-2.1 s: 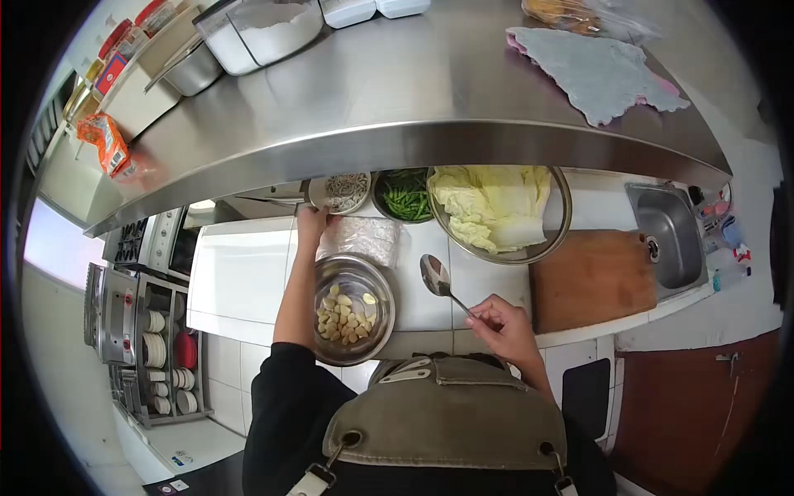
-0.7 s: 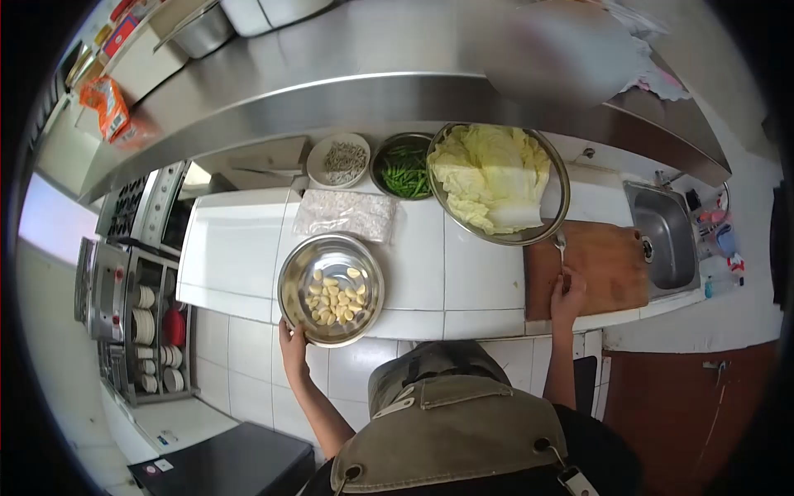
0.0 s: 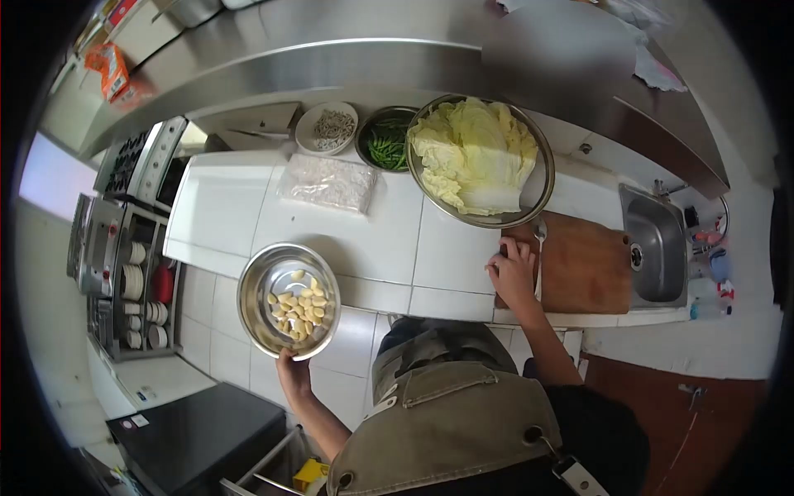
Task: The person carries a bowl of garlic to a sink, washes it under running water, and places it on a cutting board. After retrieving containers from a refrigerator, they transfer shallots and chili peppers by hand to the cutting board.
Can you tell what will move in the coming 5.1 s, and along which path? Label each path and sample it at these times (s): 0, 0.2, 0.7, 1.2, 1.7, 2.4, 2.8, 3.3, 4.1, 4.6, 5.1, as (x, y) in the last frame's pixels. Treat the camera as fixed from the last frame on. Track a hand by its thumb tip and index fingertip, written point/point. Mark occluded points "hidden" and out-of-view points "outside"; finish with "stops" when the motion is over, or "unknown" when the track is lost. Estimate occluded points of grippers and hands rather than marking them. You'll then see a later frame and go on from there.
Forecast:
steel bowl of garlic: (289, 301) (289, 322) (295, 399) (287, 448) (276, 456) (250, 478) outside outside outside stops
pile of peeled garlic cloves: (298, 310) (300, 330) (307, 403) (297, 451) (286, 458) (261, 477) outside outside outside stops
left hand: (293, 351)/(293, 331) (301, 368)/(296, 349) (319, 435)/(308, 419) (306, 478)/(301, 465) (295, 484)/(289, 473) outside/(275, 490) outside outside outside stops
right hand: (491, 269)/(495, 268) (487, 271)/(490, 269) (405, 352)/(401, 350) (469, 284)/(467, 292) (337, 337)/(332, 330) (233, 379)/(230, 374) (218, 486)/(218, 488) outside outside outside outside

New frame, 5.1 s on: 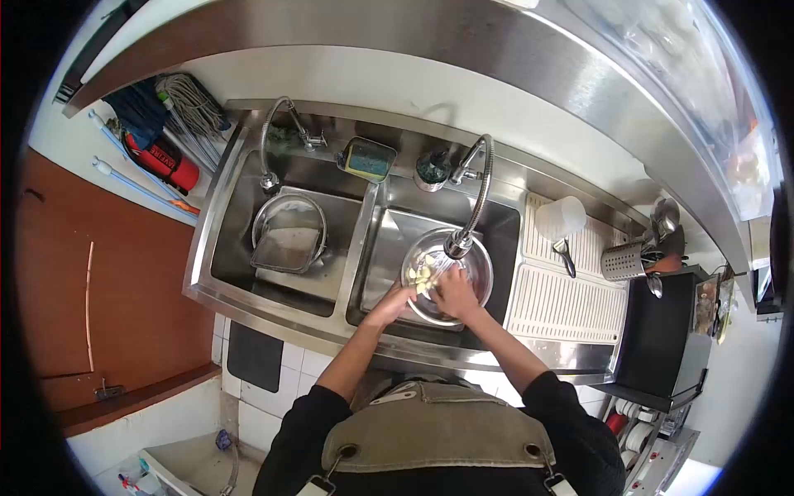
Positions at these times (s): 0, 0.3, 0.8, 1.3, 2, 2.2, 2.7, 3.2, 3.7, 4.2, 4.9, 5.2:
pile of peeled garlic cloves: (424, 277) (432, 279) (431, 271) (442, 294) (437, 283) (436, 290) (425, 287) (430, 288) (432, 280) (434, 296) (428, 285) (422, 282)
right hand: (434, 295)/(438, 272) (447, 270)/(457, 254) (427, 291)/(430, 269) (446, 272)/(455, 259) (442, 291)/(440, 277) (449, 265)/(455, 253) (423, 296)/(426, 276) (425, 297)/(429, 279) (423, 286)/(425, 266) (443, 269)/(442, 254) (427, 292)/(444, 275) (424, 290)/(426, 270)

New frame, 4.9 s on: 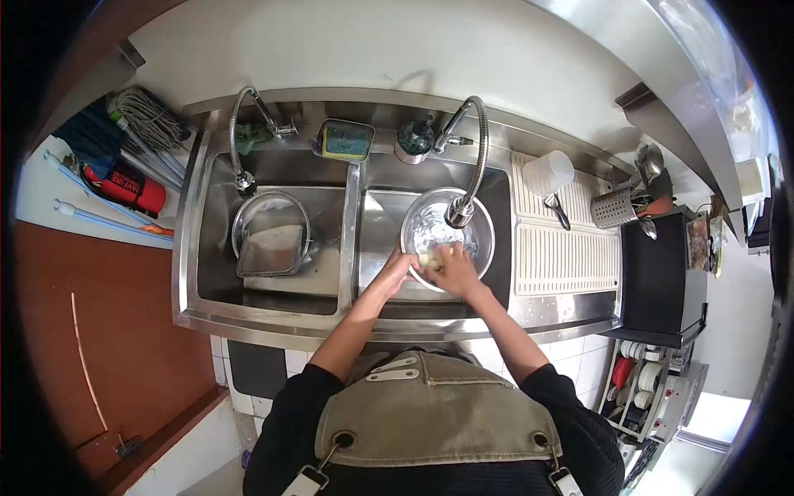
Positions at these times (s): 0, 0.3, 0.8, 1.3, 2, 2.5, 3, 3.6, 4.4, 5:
steel bowl of garlic: (447, 239) (446, 243) (455, 249) (444, 250) (447, 248) (453, 250) (447, 248) (437, 246) stops
left hand: (415, 266)/(414, 239) (411, 267)/(412, 249) (419, 271)/(420, 249) (409, 272)/(410, 246) (411, 271)/(412, 244) (417, 270)/(425, 256) (410, 270)/(416, 251) (402, 272)/(400, 244) (396, 275)/(393, 250) (401, 272)/(387, 239)
right hand: (431, 268)/(445, 248) (428, 267)/(426, 245) (441, 240)/(448, 225) (444, 248)/(446, 234) (436, 261)/(428, 246) (428, 250)/(433, 235) (440, 261)/(431, 243) (473, 146)/(464, 148) (398, 246)/(401, 227) (413, 260)/(427, 240)

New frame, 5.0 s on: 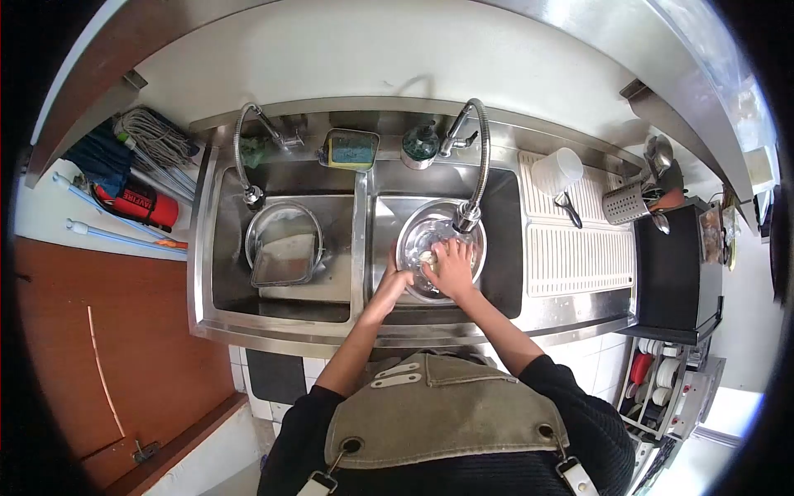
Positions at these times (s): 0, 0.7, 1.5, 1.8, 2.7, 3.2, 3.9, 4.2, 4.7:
steel bowl of garlic: (440, 250) (436, 246) (435, 238) (434, 235) (431, 242) (438, 246) (427, 234) (383, 245) (389, 293)
pile of peeled garlic cloves: (431, 259) (430, 265) (426, 255) (424, 247) hidden hidden hidden hidden (409, 315)
left hand: (411, 278)/(396, 246) (404, 276)/(394, 240) (413, 277)/(396, 234) (413, 274)/(396, 227) (413, 289)/(396, 243) (405, 307)/(386, 259) (403, 297)/(372, 247) (363, 295)/(357, 268) (363, 336)/(364, 310)
right hand: (423, 266)/(437, 245) (424, 280)/(434, 246) (416, 263)/(435, 230) (416, 250)/(438, 220) (385, 263)/(386, 237) (353, 259)/(363, 252) (360, 224)/(366, 184) (385, 268)/(392, 237) (414, 314)/(404, 291)

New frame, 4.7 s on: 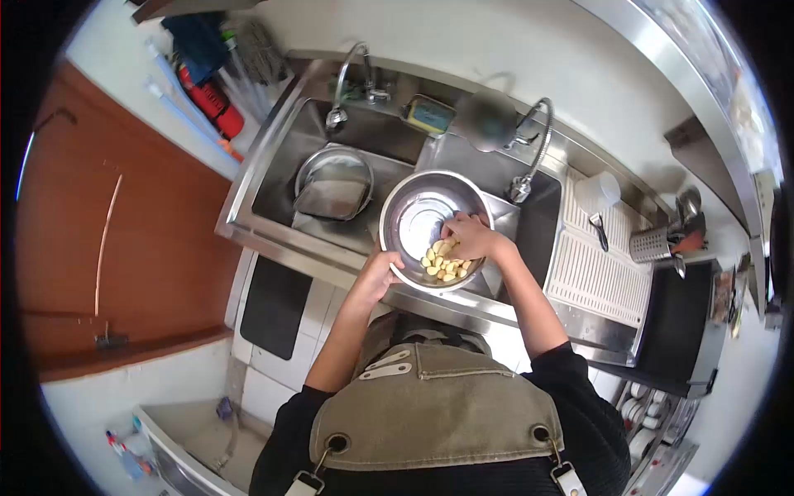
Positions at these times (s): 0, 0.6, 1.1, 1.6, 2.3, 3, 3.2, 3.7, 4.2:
steel bowl of garlic: (435, 231) (327, 337) (301, 468) outside outside outside outside outside outside
pile of peeled garlic cloves: (444, 262) (363, 357) (325, 463) outside outside outside outside outside outside
small handful of garlic cloves: hidden (341, 347) (295, 469) outside outside outside outside outside outside
left hand: (399, 262)/(406, 242) (341, 388)/(325, 369) (339, 486)/(331, 477) outside outside outside outside outside outside
right hand: (450, 260)/(446, 239) (348, 356)/(330, 351) (285, 475)/(291, 478) outside outside outside outside outside outside

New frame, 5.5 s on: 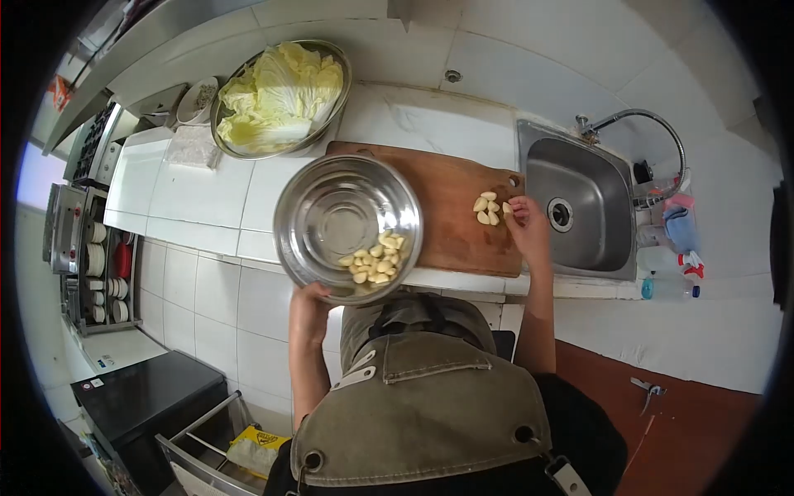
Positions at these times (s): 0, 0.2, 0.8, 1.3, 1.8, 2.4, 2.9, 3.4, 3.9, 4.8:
steel bowl of garlic: (349, 229) (331, 227) (224, 259) (202, 342) (171, 436) (168, 467) (154, 462) (127, 407) (128, 390) (209, 476)
pile of peeled garlic cloves: (375, 259) (362, 256) (264, 258) (216, 337) (173, 427) (166, 458) (152, 453) (130, 405) (131, 390) (208, 470)
black refrigerator door: (130, 368) (130, 368) (130, 368) (130, 368) (130, 368) (130, 368) (101, 397) (99, 337) (95, 318) (97, 311)
left hand: (324, 289)/(321, 261) (311, 289)/(308, 263) (237, 320)/(235, 303) (229, 387)/(228, 377) (196, 448)/(193, 442) (175, 467)/(180, 467) (159, 468)/(165, 465) (135, 424)/(140, 419) (135, 405)/(138, 403) (206, 470)/(210, 468)
right hand: (508, 213)/(512, 203) (506, 217)/(506, 210) (444, 213)/(438, 204) (241, 298)/(229, 296) (147, 396)/(140, 397) (107, 433)/(103, 435) (100, 412)/(100, 410) (71, 331)/(71, 329) (62, 310)/(59, 301) (146, 398)/(151, 397)

